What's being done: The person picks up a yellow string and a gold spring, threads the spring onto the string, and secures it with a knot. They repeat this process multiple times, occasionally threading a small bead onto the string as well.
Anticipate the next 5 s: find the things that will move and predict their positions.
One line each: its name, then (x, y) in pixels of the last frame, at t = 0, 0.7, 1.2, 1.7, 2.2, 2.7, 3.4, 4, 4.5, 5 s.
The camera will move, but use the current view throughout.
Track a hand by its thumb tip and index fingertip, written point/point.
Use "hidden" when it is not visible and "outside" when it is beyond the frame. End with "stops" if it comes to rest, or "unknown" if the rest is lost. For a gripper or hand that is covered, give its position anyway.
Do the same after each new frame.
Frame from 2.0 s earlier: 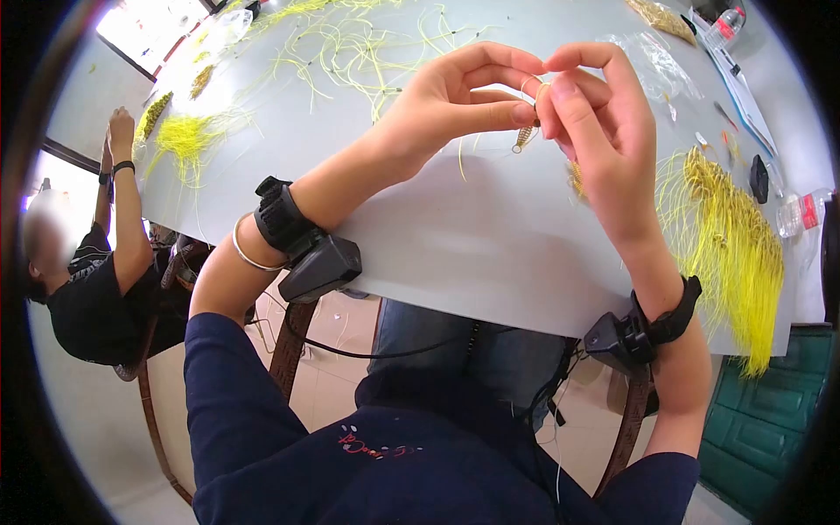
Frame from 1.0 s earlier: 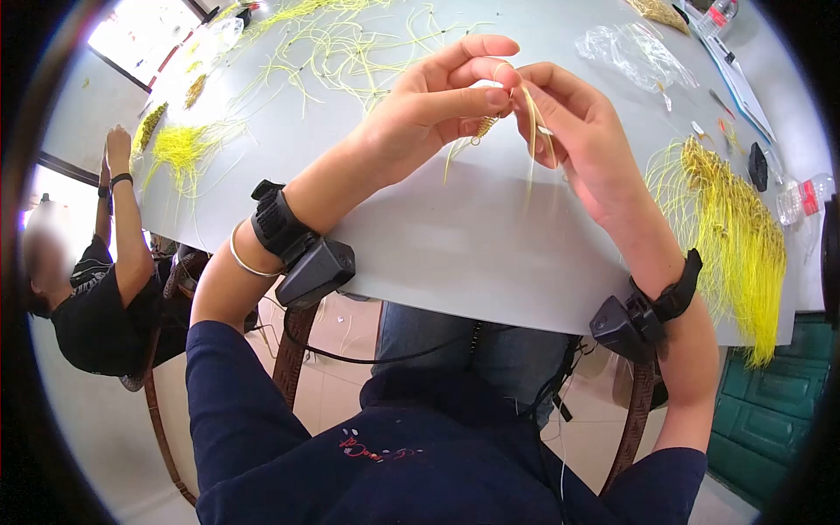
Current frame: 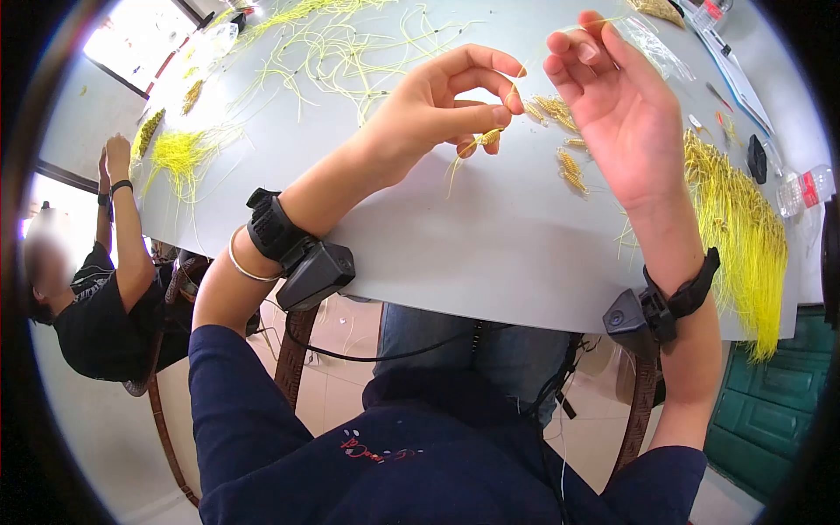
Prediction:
gold spring: (486, 138) (491, 106) (494, 122) (497, 128) (493, 139) hidden hidden hidden hidden (507, 97)
yellow string: (521, 75) (454, 78) (500, 71) (527, 95) (531, 101) (552, 148) (509, 107) (519, 114) (539, 80) (534, 76)
left hand: (508, 117)/(516, 77) (490, 90)/(481, 67) (503, 99)/(499, 44) (502, 105)/(509, 56) (513, 118)/(525, 69) (528, 187)/(558, 132) (495, 69)/(495, 111) (511, 98)/(501, 134) (497, 90)/(493, 112) (511, 110)/(511, 95)
right hand: (618, 38)/(589, 26) (512, 83)/(497, 95) (527, 77)/(511, 92) (557, 49)/(556, 99) (543, 81)/(569, 99) (642, 19)/(652, 68) (505, 145)/(516, 188) (537, 113)/(558, 120) (583, 71)/(604, 86) (534, 88)/(529, 76)

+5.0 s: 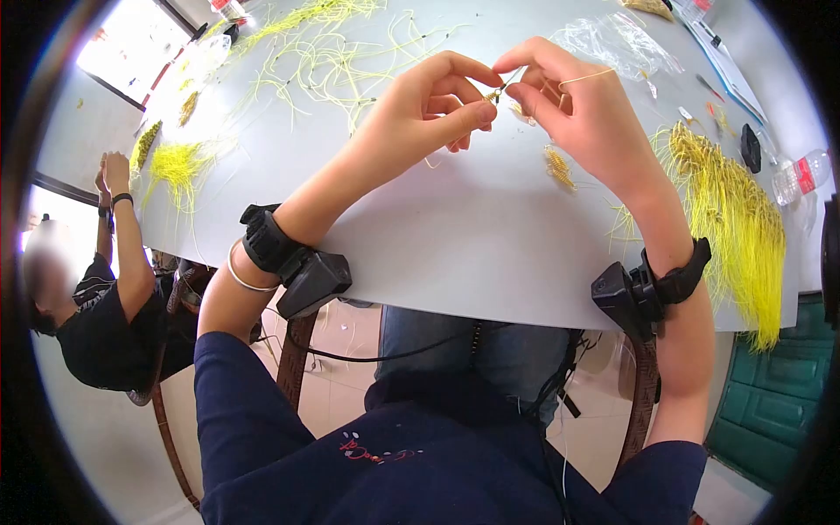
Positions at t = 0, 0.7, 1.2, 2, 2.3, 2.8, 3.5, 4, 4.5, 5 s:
gold spring: (490, 98) (493, 101) (499, 101) (494, 91) (616, 4) (634, 126) (620, 259) hidden hidden hidden
yellow string: (514, 76) (607, 99) (463, 169) (468, 158) (583, 50) (565, 186) (572, 186) (583, 212) (644, 220) hidden
left hand: (493, 111)/(494, 96) (489, 110)/(475, 105) (502, 123)/(496, 108) (498, 101)/(488, 118) (509, 134)/(476, 169) (508, 179)/(471, 200) (510, 189)/(472, 211) (509, 193)/(475, 218) (494, 263)/(460, 279) (470, 101)/(454, 144)
right hand: (515, 88)/(510, 77) (515, 85)/(516, 81) (498, 116)/(494, 104) (509, 75)/(513, 75) outside/(648, 1) unknown

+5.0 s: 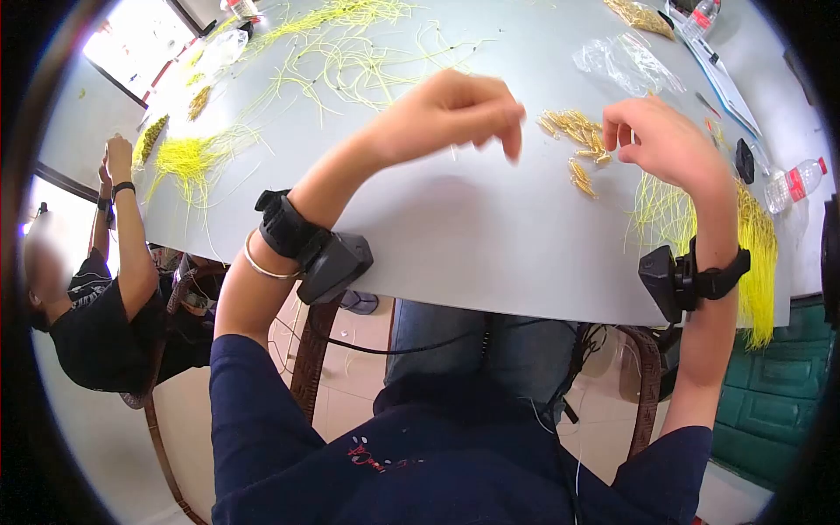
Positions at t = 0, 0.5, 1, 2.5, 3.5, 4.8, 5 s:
yellow string: hidden (439, 127) (445, 135) (540, 197) (498, 168) (479, 183) (480, 191)
left hand: (524, 114)/(502, 151) (480, 68)/(479, 69) (489, 65)/(488, 77) (504, 102)/(495, 95) (467, 103)/(474, 109) (516, 121)/(513, 100) (516, 110)/(511, 101)
right hand: (626, 151)/(626, 143) (568, 114)/(574, 113) (516, 84)/(512, 88) (517, 100)/(515, 97) (543, 95)/(541, 99) (525, 107)/(525, 112) (522, 110)/(525, 118)

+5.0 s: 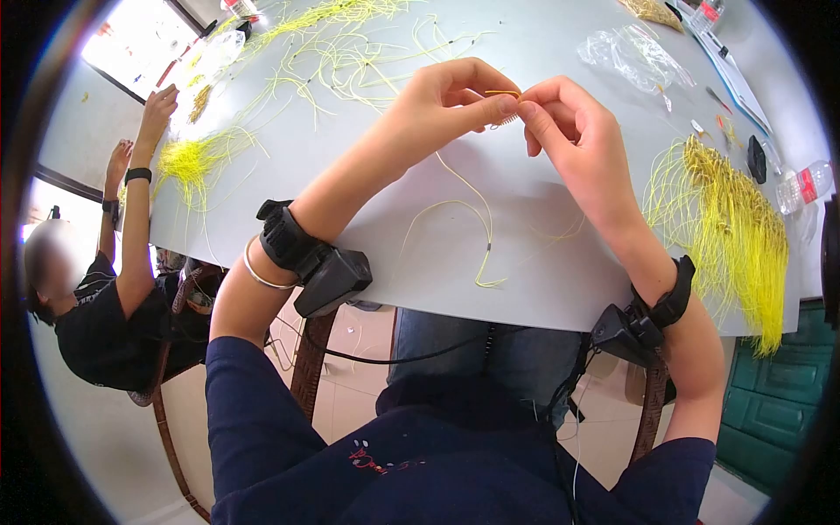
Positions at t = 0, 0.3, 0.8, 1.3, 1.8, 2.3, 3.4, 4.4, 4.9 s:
gold spring: (504, 121) (500, 129) (508, 132) (529, 98) (511, 107) (526, 114) (511, 136) (487, 118) (505, 150)
left hand: (516, 106)/(511, 97) (510, 104)/(503, 104) (508, 108)/(499, 106) (529, 111)/(530, 91) (516, 84)/(515, 48) (525, 94)/(534, 60) (513, 105)/(516, 101) (491, 83)/(501, 87) (525, 120)/(522, 83)
right hand: (522, 106)/(526, 115) (518, 113)/(520, 123) (524, 114)/(526, 128) (536, 93)/(536, 106) (538, 96)/(538, 88) (544, 100)/(545, 86) (556, 83)/(534, 88) (655, 44)/(656, 107) (528, 111)/(529, 111)

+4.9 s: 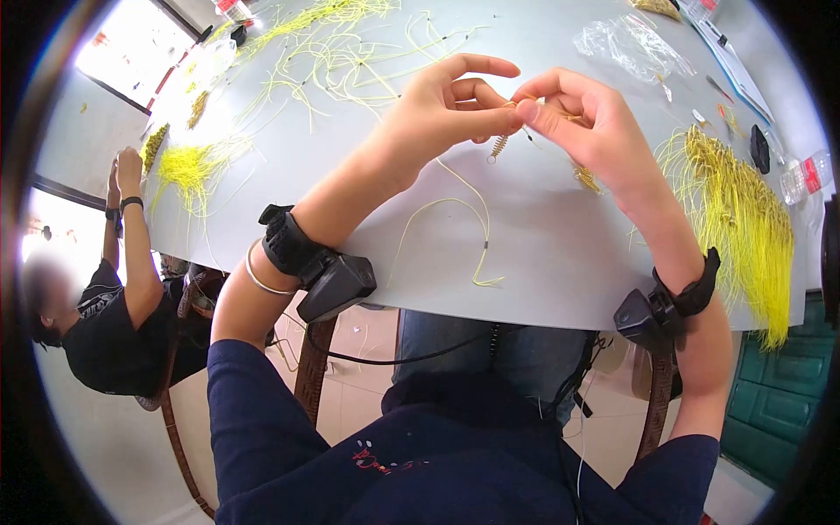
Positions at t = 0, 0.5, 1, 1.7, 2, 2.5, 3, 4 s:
gold spring: (499, 146) (506, 151) (484, 118) (492, 137) (508, 138) (489, 132) (496, 133) (504, 141)
left hand: (517, 114)/(514, 76) (524, 126)/(521, 117) (493, 75)/(503, 82) (511, 108)/(517, 110) (512, 98)/(516, 103) (510, 102)/(510, 99) (507, 100)/(512, 98) (513, 109)/(513, 112)
right hand: (520, 106)/(521, 105) (544, 94)/(548, 100) (530, 116)/(538, 113) (536, 107)/(546, 102) (541, 105)/(548, 105) (557, 78)/(541, 89) (529, 104)/(522, 102) (537, 105)/(527, 105)

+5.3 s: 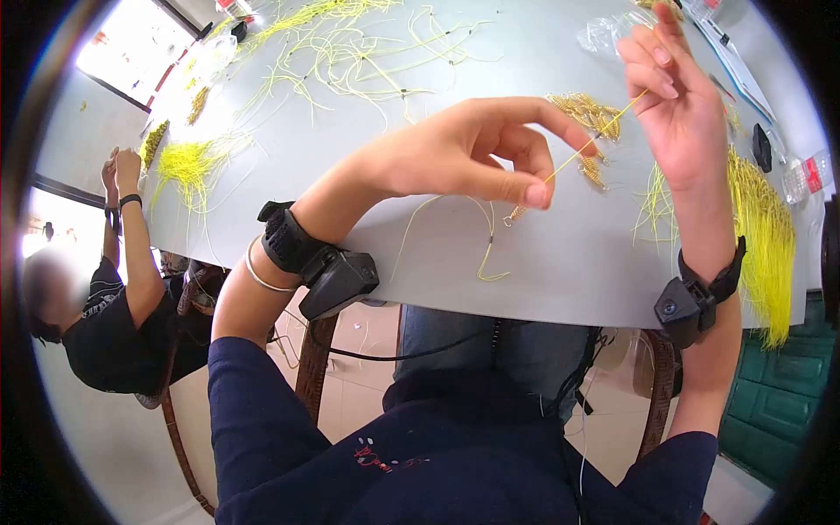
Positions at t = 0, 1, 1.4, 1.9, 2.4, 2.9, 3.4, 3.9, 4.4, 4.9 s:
gold spring: (517, 210) (482, 115) (467, 83) (495, 85) (522, 88) (531, 112) (555, 192) (405, 43) (467, 23) (514, 77)
yellow string: (488, 217) (486, 195) (488, 195) (484, 192) (483, 190) (484, 193) (488, 217) (479, 191) (472, 154) (492, 162)
left hand: (557, 203)/(584, 147) (525, 120)/(505, 121) (511, 82)/(489, 89) (525, 106)/(526, 84) (524, 93)/(517, 88) (526, 127)/(508, 116) (537, 202)/(554, 173) outside (457, 34)/(450, 40) (516, 95)/(488, 90)
right hand: (669, 31)/(660, 8) (550, 121)/(580, 126) (598, 73)/(628, 95) (555, 99)/(554, 88) (557, 88)/(564, 84) (557, 96)/(560, 91) (535, 132)/(539, 125) (518, 197)/(514, 188) (506, 160)/(512, 148) (562, 94)/(568, 98)

